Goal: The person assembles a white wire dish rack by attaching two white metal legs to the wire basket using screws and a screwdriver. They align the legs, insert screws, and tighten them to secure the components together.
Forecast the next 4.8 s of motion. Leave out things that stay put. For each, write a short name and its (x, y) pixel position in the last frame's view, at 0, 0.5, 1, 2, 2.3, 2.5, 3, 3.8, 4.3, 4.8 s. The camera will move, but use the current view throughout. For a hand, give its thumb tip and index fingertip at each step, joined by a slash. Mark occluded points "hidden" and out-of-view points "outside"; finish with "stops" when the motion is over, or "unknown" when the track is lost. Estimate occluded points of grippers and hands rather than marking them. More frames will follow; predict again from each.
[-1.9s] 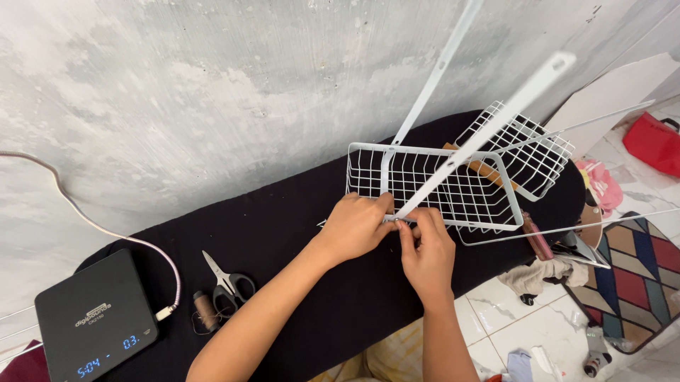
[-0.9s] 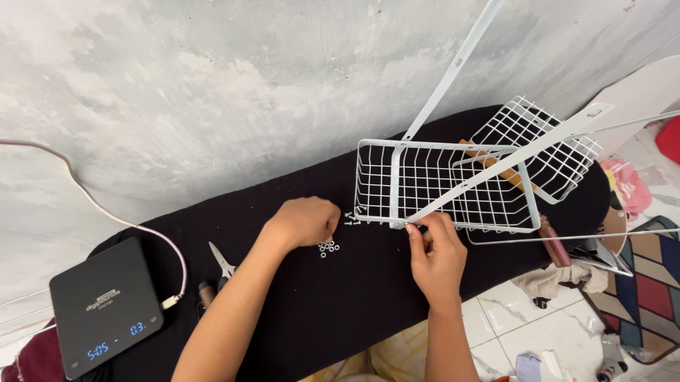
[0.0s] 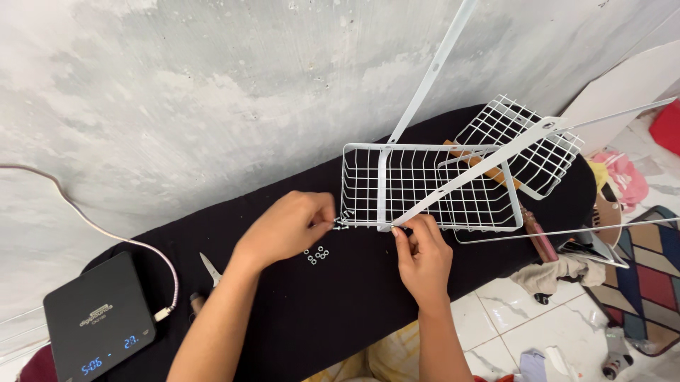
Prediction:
small metal nut: (335, 222) (397, 214) (393, 219) (394, 218) (394, 219) hidden hidden hidden hidden (393, 220)
left hand: (326, 226)/(323, 223) (394, 216)/(397, 207) (390, 219)/(392, 210) (394, 218)/(398, 203) (392, 218)/(397, 201) (394, 215)/(396, 201) (393, 218)/(400, 189) (393, 217)/(399, 195) (392, 220)/(397, 200) (393, 220)/(393, 214)

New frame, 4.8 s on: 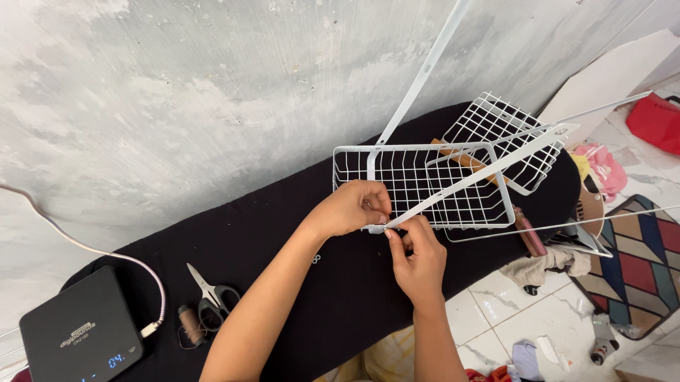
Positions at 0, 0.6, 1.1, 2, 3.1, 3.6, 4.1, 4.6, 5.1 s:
flat white metal leg: (476, 177) (480, 176) (481, 177) (482, 176) (489, 172) (482, 171) (483, 173) stops
left hand: (384, 220)/(384, 214) (383, 222)/(384, 220) (383, 218)/(383, 217) (382, 222)/(388, 220) (384, 218)/(386, 217) (388, 219)/(394, 206) (385, 217)/(389, 213) (381, 215)/(395, 189) (392, 217)/(391, 194)

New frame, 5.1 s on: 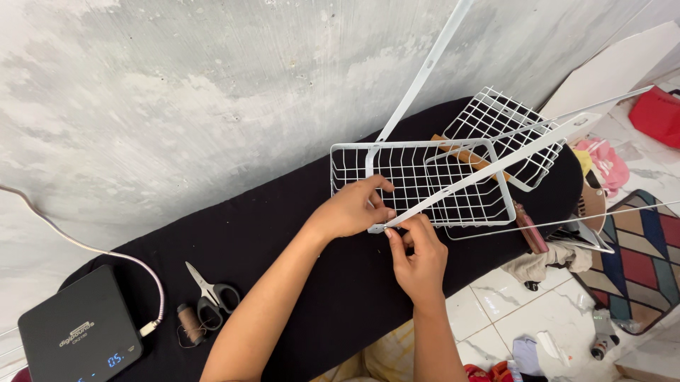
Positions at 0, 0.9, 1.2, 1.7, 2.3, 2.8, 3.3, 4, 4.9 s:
flat white metal leg: (488, 172) (475, 173) (474, 173) (477, 174) (480, 179) (545, 207) stops
small metal nut: hidden hidden hidden (385, 220) (396, 226) (416, 228) stops
left hand: (391, 215)/(390, 191) (384, 216)/(393, 189) (381, 217)/(396, 186) (383, 215)/(391, 188) (392, 224)/(407, 196) (413, 221)/(427, 200) (412, 226)/(425, 191) (414, 225)/(424, 178) (421, 208)/(419, 177)
right hand: (388, 228)/(395, 222) (389, 229)/(394, 223) (389, 228)/(394, 222) (390, 228)/(396, 222) (400, 234)/(406, 227) (420, 236)/(424, 229) stops

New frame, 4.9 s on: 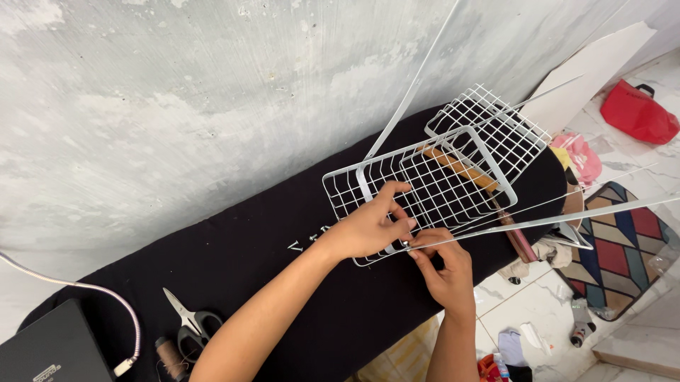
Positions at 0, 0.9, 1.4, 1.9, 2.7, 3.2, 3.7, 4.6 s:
flat white metal leg: (537, 223) (532, 199) (530, 192) (524, 185) (521, 185) (527, 185) (533, 184) (536, 186)
pink-handled screwdriver: (510, 227) (510, 227) (510, 227) (519, 226) (464, 305) (461, 302) (457, 303) (459, 297)
left hand: (411, 224)/(408, 189) (402, 249)/(407, 238) stops
right hand: (410, 251)/(414, 244) (410, 247)/(416, 238) (479, 252)/(500, 246) (526, 246)/(537, 236) (484, 324)/(487, 307) (478, 319)/(482, 303) (465, 328)/(473, 314) (476, 319)/(490, 304)

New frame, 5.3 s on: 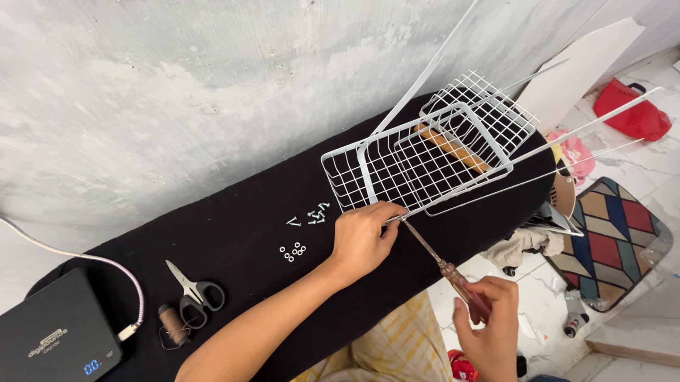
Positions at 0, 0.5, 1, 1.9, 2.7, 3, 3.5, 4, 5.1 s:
flat white metal leg: (524, 157) (521, 155) (523, 156) (521, 156) (513, 150) (521, 159) (517, 150) (515, 144) (476, 162)
pink-handled screwdriver: (449, 272) (449, 272) (451, 270) (449, 271) (442, 273) (441, 273) (448, 268) (505, 256) (484, 257)
right hand: (456, 295)/(472, 279) (463, 294)/(474, 281) (471, 288)/(478, 275) (465, 294)/(475, 280) (454, 299)/(461, 281) (441, 303)/(458, 281) (460, 291)/(475, 277) (506, 227)/(511, 219) (463, 239)/(460, 229)

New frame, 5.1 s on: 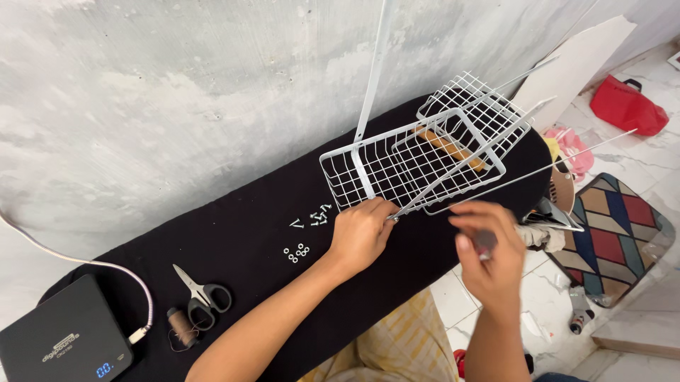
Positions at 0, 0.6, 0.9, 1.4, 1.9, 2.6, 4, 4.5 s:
pink-handled screwdriver: (481, 248) (452, 264) (448, 265) (437, 272) (440, 270) (436, 273) (440, 272) (442, 272)
right hand: (461, 232)/(458, 223) (477, 292)/(475, 268) (470, 294)/(469, 270) (439, 290)/(458, 282) (453, 292)/(464, 278) (438, 296)/(459, 280) (448, 297)/(464, 285) (451, 299)/(468, 285)

